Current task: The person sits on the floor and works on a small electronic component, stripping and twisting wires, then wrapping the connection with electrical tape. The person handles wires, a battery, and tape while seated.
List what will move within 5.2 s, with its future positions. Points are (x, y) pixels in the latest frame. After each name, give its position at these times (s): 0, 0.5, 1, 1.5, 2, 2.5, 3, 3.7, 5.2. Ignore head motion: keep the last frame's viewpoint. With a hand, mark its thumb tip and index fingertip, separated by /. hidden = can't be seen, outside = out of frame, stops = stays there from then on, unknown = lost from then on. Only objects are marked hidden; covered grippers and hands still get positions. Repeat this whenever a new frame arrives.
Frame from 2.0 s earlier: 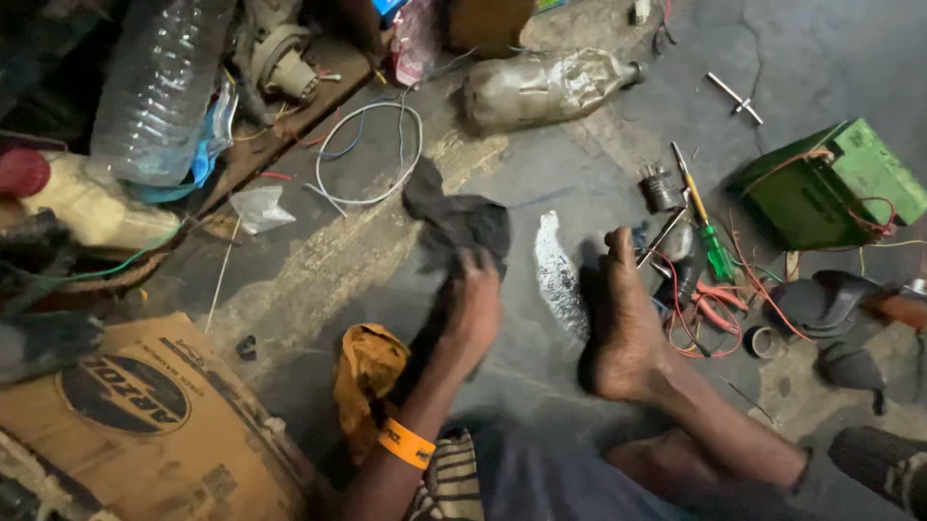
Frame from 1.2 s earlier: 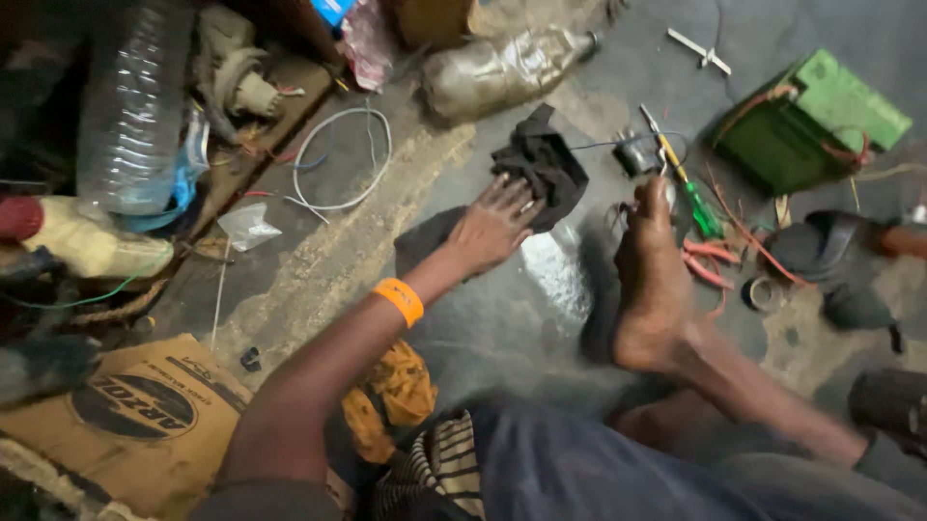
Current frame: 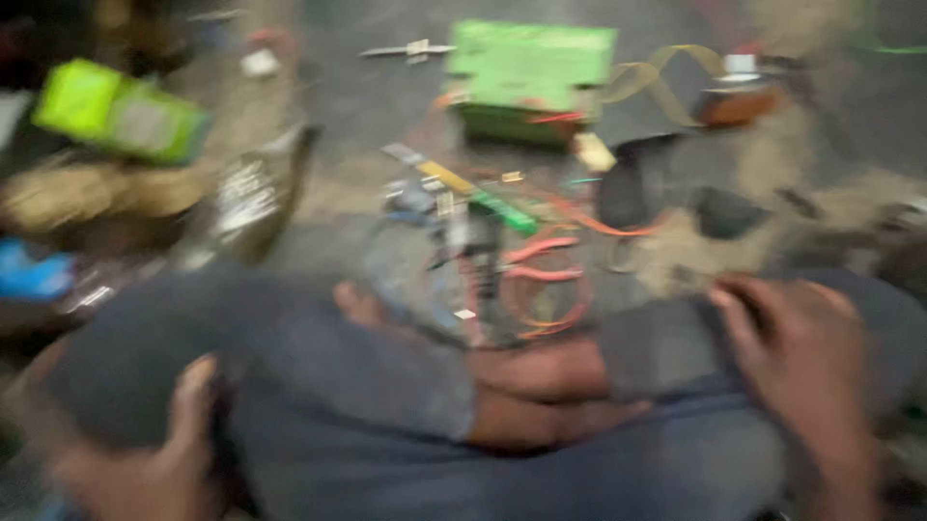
red-handled pliers: (536, 260) (536, 260) (536, 260) (536, 260) (536, 260) (536, 260) (536, 260) (557, 244) (565, 319)
black indicator lamp with wire leads: (485, 243) (485, 243) (485, 243) (439, 217) (457, 227) (462, 222) (469, 217) (493, 208) (460, 197)
left hand: (249, 351)/(123, 318) (416, 314)/(407, 291) (412, 231)/(415, 204) (475, 265)/(480, 243) (498, 282)/(503, 271) (480, 269)/(486, 268) (476, 306)/(495, 290) (491, 332)/(500, 320) (478, 238)/(488, 221)
right hand: (711, 296)/(724, 286) (583, 372)/(597, 323) (476, 338)/(489, 324) (530, 273)/(522, 281) (525, 265)/(524, 279) (551, 246)/(542, 252) (536, 253)/(533, 248) (551, 262)/(547, 246) (575, 343)/(550, 286)

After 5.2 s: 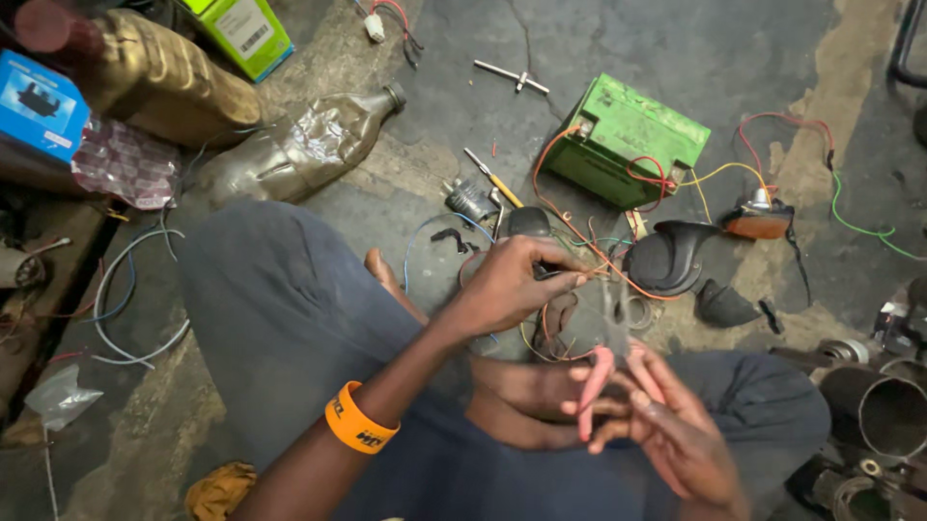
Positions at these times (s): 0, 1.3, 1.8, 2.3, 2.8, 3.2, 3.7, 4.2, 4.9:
red-handled pliers: (610, 365) (604, 337) (620, 409) (631, 425) (663, 323) (645, 324) (611, 309) stops
black indicator lamp with wire leads: (527, 227) (517, 249) (518, 248) (517, 248) (526, 247) (524, 245) (517, 248) stops
left hand: (579, 281)/(584, 267) (592, 279)/(600, 265) (585, 283)/(596, 271) (599, 293)/(608, 283) (600, 306)/(607, 297) (594, 306)/(605, 297) (595, 305)/(597, 303) (595, 311)/(594, 309) (610, 333)/(598, 319)
right hand: (640, 392)/(614, 336) (591, 337)/(592, 338) (627, 427)/(594, 381) (638, 452)/(600, 418) (628, 329)/(639, 330) (625, 332)/(615, 325) (616, 307)/(618, 278) (609, 335)/(606, 313) (611, 330)/(607, 322)

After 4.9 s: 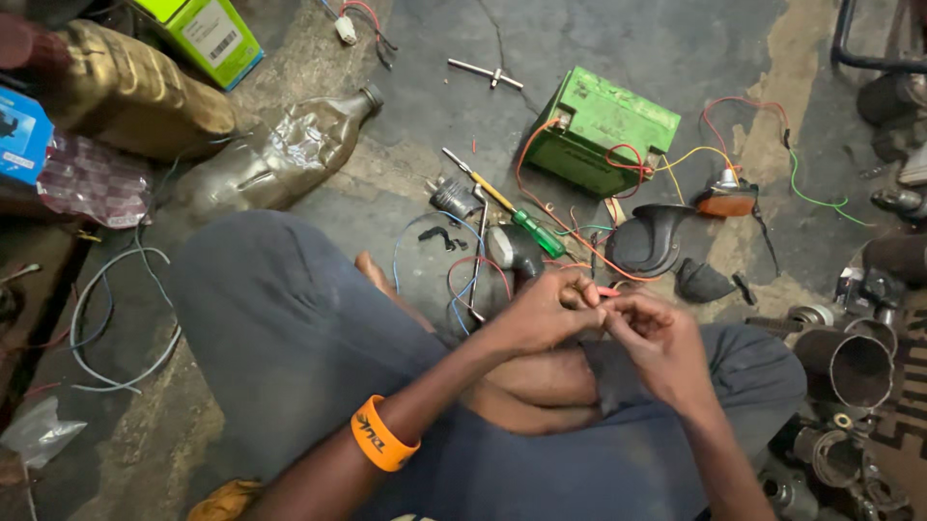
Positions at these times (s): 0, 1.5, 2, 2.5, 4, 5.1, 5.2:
black indicator lamp with wire leads: (511, 249) (520, 254) (519, 253) (522, 257) (524, 254) (526, 273) (530, 269)
left hand: (606, 319)/(594, 306) (599, 324)/(617, 314) (591, 319)/(590, 321) (598, 323)/(596, 318) (599, 315)/(596, 326) (602, 323)/(599, 331) (606, 324)/(603, 333)
right hand: (606, 316)/(601, 308) (622, 322)/(606, 341) (599, 341)/(604, 336) (614, 335)/(588, 347) (608, 340)/(599, 340) (619, 349)/(593, 358) (618, 350)/(594, 358)

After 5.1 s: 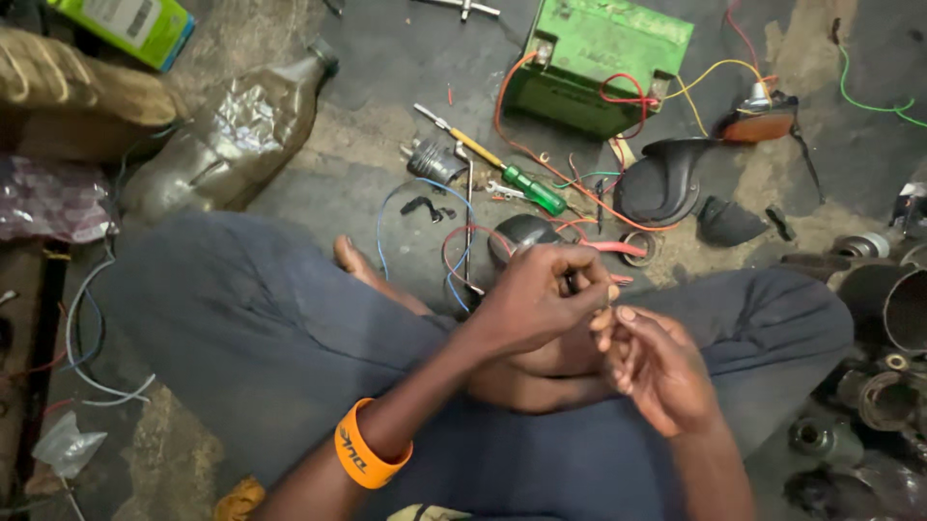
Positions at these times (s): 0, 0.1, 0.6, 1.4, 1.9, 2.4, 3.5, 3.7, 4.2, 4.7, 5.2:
black indicator lamp with wire leads: (521, 239) (524, 235) (526, 247) (542, 252) (531, 264) (537, 261) (545, 275) (547, 273) (546, 270) (503, 291) (516, 289)
left hand: (607, 291)/(604, 300) (610, 293)/(608, 302) (609, 301)/(604, 301) (620, 305)/(621, 304) (612, 311)/(607, 301) (621, 309)/(623, 298) (582, 258)/(577, 253) (500, 183)/(498, 172) (262, 204)/(155, 143) (502, 340)/(493, 263) (541, 272)/(533, 270)
right hand: (633, 312)/(604, 324) (632, 312)/(605, 324) (615, 315)/(605, 324) (638, 325)/(621, 336) (616, 326)/(624, 317) (633, 325)/(610, 340) (607, 299)/(595, 298) (627, 300)/(615, 295) (628, 294)/(623, 290) (528, 267)/(513, 277) (563, 231)/(552, 255)

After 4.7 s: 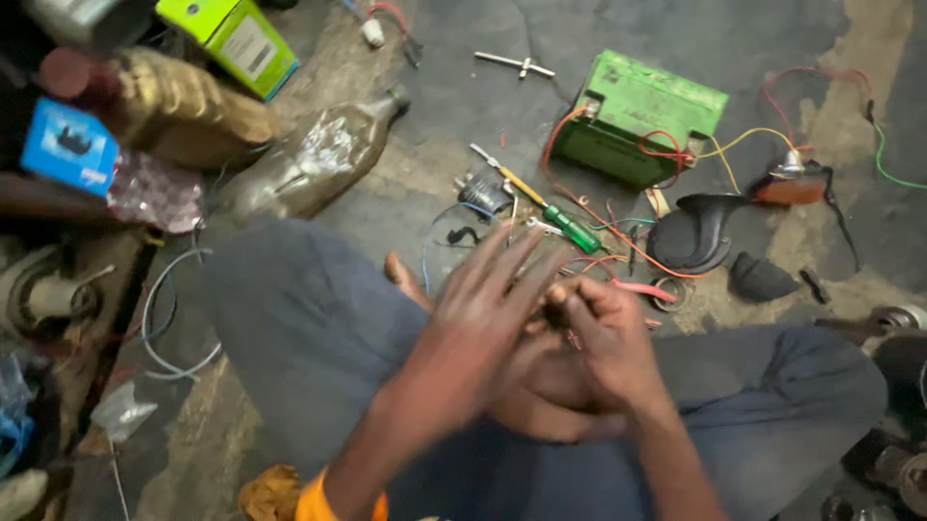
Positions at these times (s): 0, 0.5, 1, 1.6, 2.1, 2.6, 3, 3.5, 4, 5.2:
black indicator lamp with wire leads: (536, 311) (548, 311) (469, 213) (452, 197) (465, 223) (503, 273) (505, 275) (532, 290) (526, 284) (521, 289)
blue wire: (427, 234) (427, 234) (445, 238) (467, 243) (537, 313) (591, 332) (595, 335) (613, 330) (619, 331) (623, 328)
left hand: (537, 341)/(538, 270) (574, 294)/(566, 294) (490, 190)/(501, 189) (425, 155)/(434, 139) (508, 213)/(514, 205) (591, 313)/(605, 301) (599, 321)/(616, 310) (604, 322)/(610, 327) (606, 323)/(613, 319) (609, 328)/(611, 330)
right hand: (561, 291)/(546, 299) (595, 266)/(582, 287) (729, 249)/(718, 266) (406, 339)/(409, 303) (585, 403)/(585, 377) (640, 342)/(635, 317) (638, 328)/(620, 312) (641, 331)/(630, 315) stops

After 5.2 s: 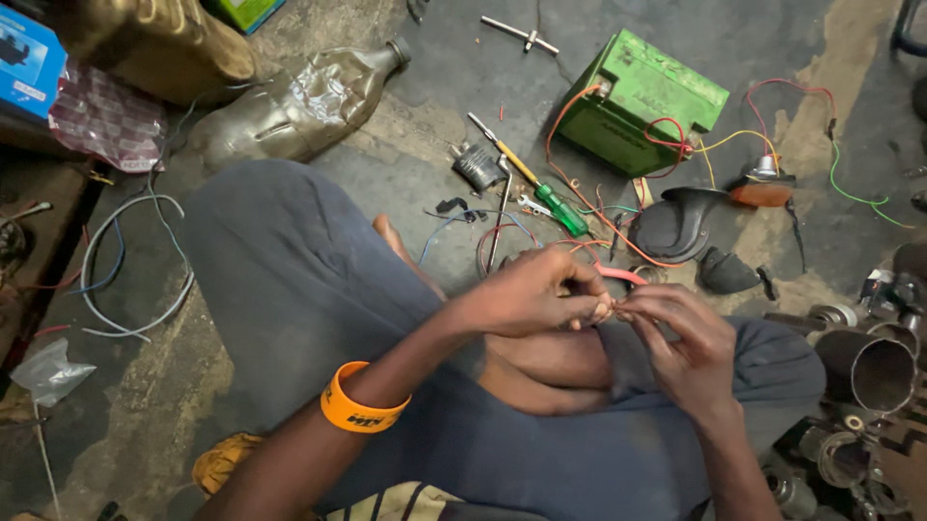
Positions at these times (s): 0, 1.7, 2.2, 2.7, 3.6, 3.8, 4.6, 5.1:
black indicator lamp with wire leads: (514, 266) (528, 296) hidden hidden hidden hidden hidden hidden
left hand: (604, 311)/(603, 313) (603, 340)/(624, 315) unknown
right hand: (628, 314)/(627, 300) (635, 285)/(637, 257) (592, 258)/(581, 246) (603, 303)/(587, 291) (596, 369)/(605, 347) (591, 366)/(596, 351) (603, 348)/(595, 344) (640, 441)/(653, 412)

